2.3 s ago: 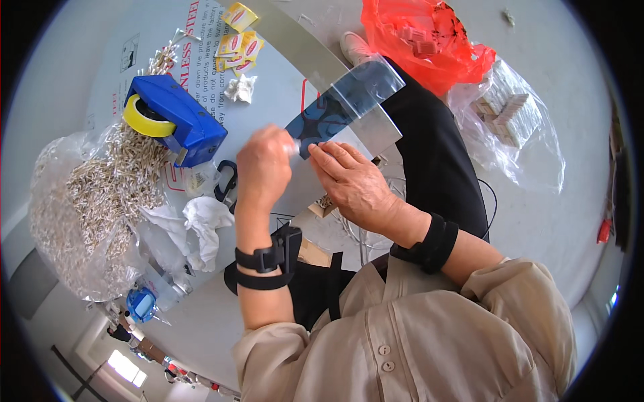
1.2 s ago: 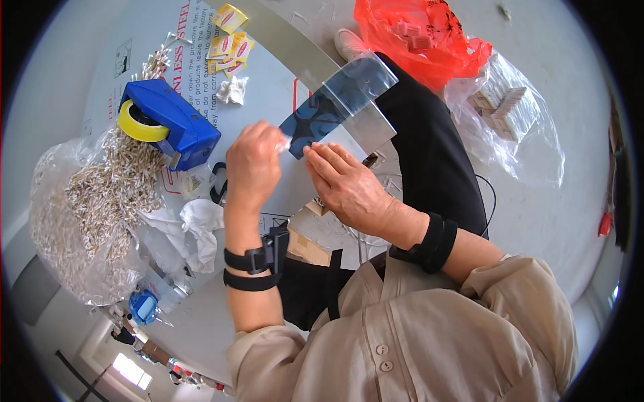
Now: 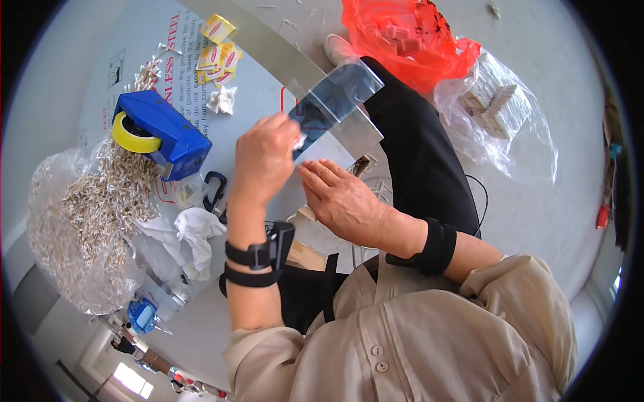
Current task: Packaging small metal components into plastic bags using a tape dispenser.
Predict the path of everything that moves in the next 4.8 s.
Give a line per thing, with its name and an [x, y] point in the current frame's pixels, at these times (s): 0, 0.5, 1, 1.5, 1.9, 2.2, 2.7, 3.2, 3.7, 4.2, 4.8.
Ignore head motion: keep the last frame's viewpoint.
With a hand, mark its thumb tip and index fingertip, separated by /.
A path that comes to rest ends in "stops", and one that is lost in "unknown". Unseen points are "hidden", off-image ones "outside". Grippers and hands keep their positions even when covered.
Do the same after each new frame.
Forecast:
small crumpled white tissue: [299, 142] [289, 138] [280, 140] [267, 161] [267, 177] [249, 186] [241, 195] [244, 191] [257, 176] [281, 142] [284, 150]
left hand: [290, 142]/[294, 142] [279, 138]/[283, 139] [271, 137]/[274, 137] [260, 151]/[267, 150] [258, 171]/[264, 173] [250, 187]/[247, 181] [243, 198]/[240, 191] [250, 194]/[244, 189] [261, 175]/[254, 170] [278, 148]/[274, 145] [278, 150]/[273, 149]
right hand: [321, 202]/[312, 177] [330, 206]/[322, 189] [319, 139]/[306, 117] [324, 137]/[311, 116] [321, 136]/[309, 118] [294, 195]/[289, 128] [282, 235]/[270, 170] [285, 232]/[271, 172] [300, 226]/[284, 175] [313, 197]/[297, 162] [314, 193]/[297, 165]

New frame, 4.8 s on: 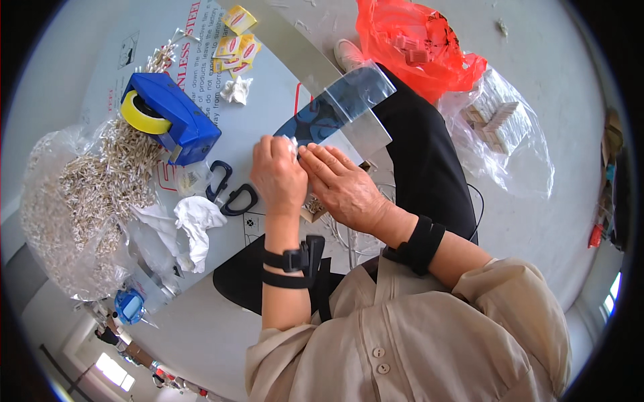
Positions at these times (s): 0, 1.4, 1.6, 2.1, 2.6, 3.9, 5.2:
small crumpled white tissue: [293, 146] [281, 136] [272, 129] [280, 134] [285, 144] [275, 145] [263, 142]
left hand: [286, 145]/[283, 144] [278, 139]/[277, 139] [270, 135]/[267, 133] [279, 142]/[277, 136] [280, 143]/[283, 140] [280, 144]/[278, 143] [270, 144]/[265, 140]

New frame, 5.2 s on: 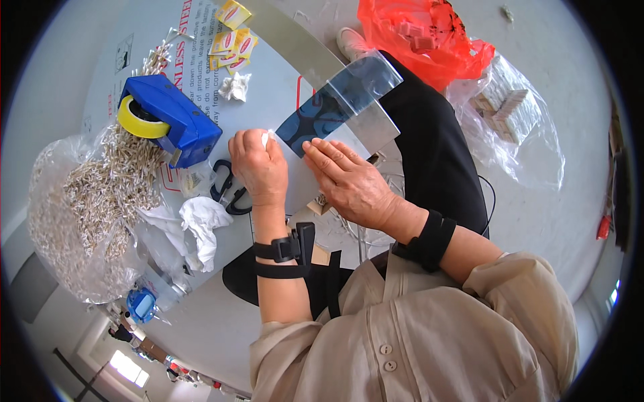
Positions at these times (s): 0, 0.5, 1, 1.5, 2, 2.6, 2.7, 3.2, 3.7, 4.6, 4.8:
small crumpled white tissue: [268, 138] [276, 135] [278, 137] [290, 129] [294, 133] [294, 135] [292, 125] [289, 128] [299, 133] [304, 126] [306, 133]
left hand: [275, 140]/[269, 136] [281, 138]/[277, 135] [285, 139]/[279, 136] [290, 133]/[286, 130] [293, 133]/[289, 129] [296, 135]/[292, 133] [292, 128]/[289, 126] [290, 131]/[285, 127] [299, 134]/[295, 129] [305, 128]/[301, 126] [304, 131]/[300, 129]

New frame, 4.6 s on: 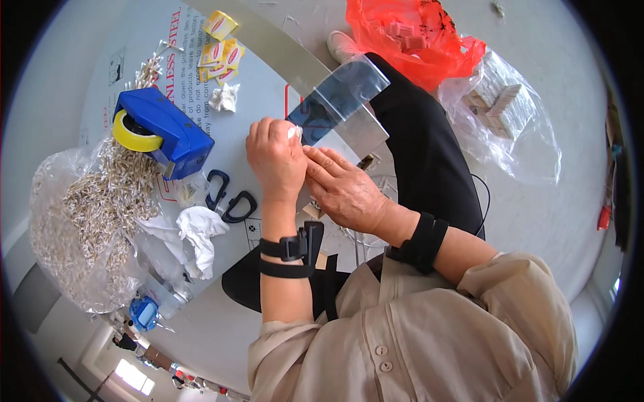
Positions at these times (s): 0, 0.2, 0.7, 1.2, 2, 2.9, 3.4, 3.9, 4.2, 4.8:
small crumpled white tissue: [295, 133] [297, 140] [287, 126] [289, 127] [295, 134] [273, 129] [273, 136] [261, 145] [284, 130] [305, 150]
left hand: [296, 135]/[291, 133] [295, 138]/[291, 136] [288, 128]/[285, 126] [289, 129]/[285, 129] [290, 135]/[286, 133] [273, 132]/[269, 133] [273, 139]/[269, 140] [263, 147]/[257, 145] [284, 133]/[279, 131] [297, 146]/[298, 144]
right hand: [321, 197]/[308, 171] [322, 196]/[308, 171] [321, 195]/[303, 165] [321, 195]/[304, 166] [322, 192]/[304, 164] [320, 191]/[302, 162] [322, 190]/[305, 170] [318, 183]/[309, 171] [321, 162]/[321, 155] [300, 114]/[300, 97]

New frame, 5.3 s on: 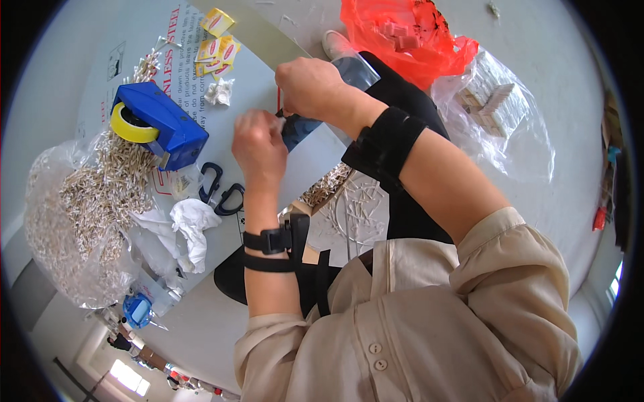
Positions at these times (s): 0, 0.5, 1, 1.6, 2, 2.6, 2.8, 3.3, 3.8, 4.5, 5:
small crumpled white tissue: [278, 128] [294, 130] [293, 125] [280, 122] [295, 133] [288, 135] [292, 132] [286, 130] [277, 129] [295, 138] [295, 135]

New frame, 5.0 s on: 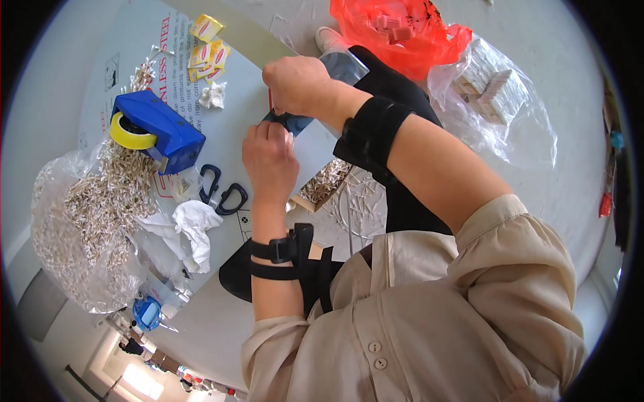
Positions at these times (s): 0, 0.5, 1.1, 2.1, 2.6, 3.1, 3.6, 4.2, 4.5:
small crumpled white tissue: [290, 136] [279, 134] [268, 162] [240, 181] [287, 169] [297, 186] [305, 185] [299, 179] [299, 179]
left hand: [284, 139]/[281, 137] [284, 137]/[279, 133] [268, 160]/[263, 157] [240, 182]/[235, 174] [281, 169]/[281, 168] [276, 180]/[295, 186] [290, 181]/[296, 175] [284, 174]/[287, 174] [287, 174]/[292, 171]
right hand: [285, 102]/[276, 93] [282, 109]/[280, 95] [282, 108]/[279, 96] [291, 196]/[277, 168] [295, 173]/[289, 165] [302, 187]/[296, 178] [306, 179]/[309, 175] [314, 156]/[310, 164] [310, 170]/[310, 169]

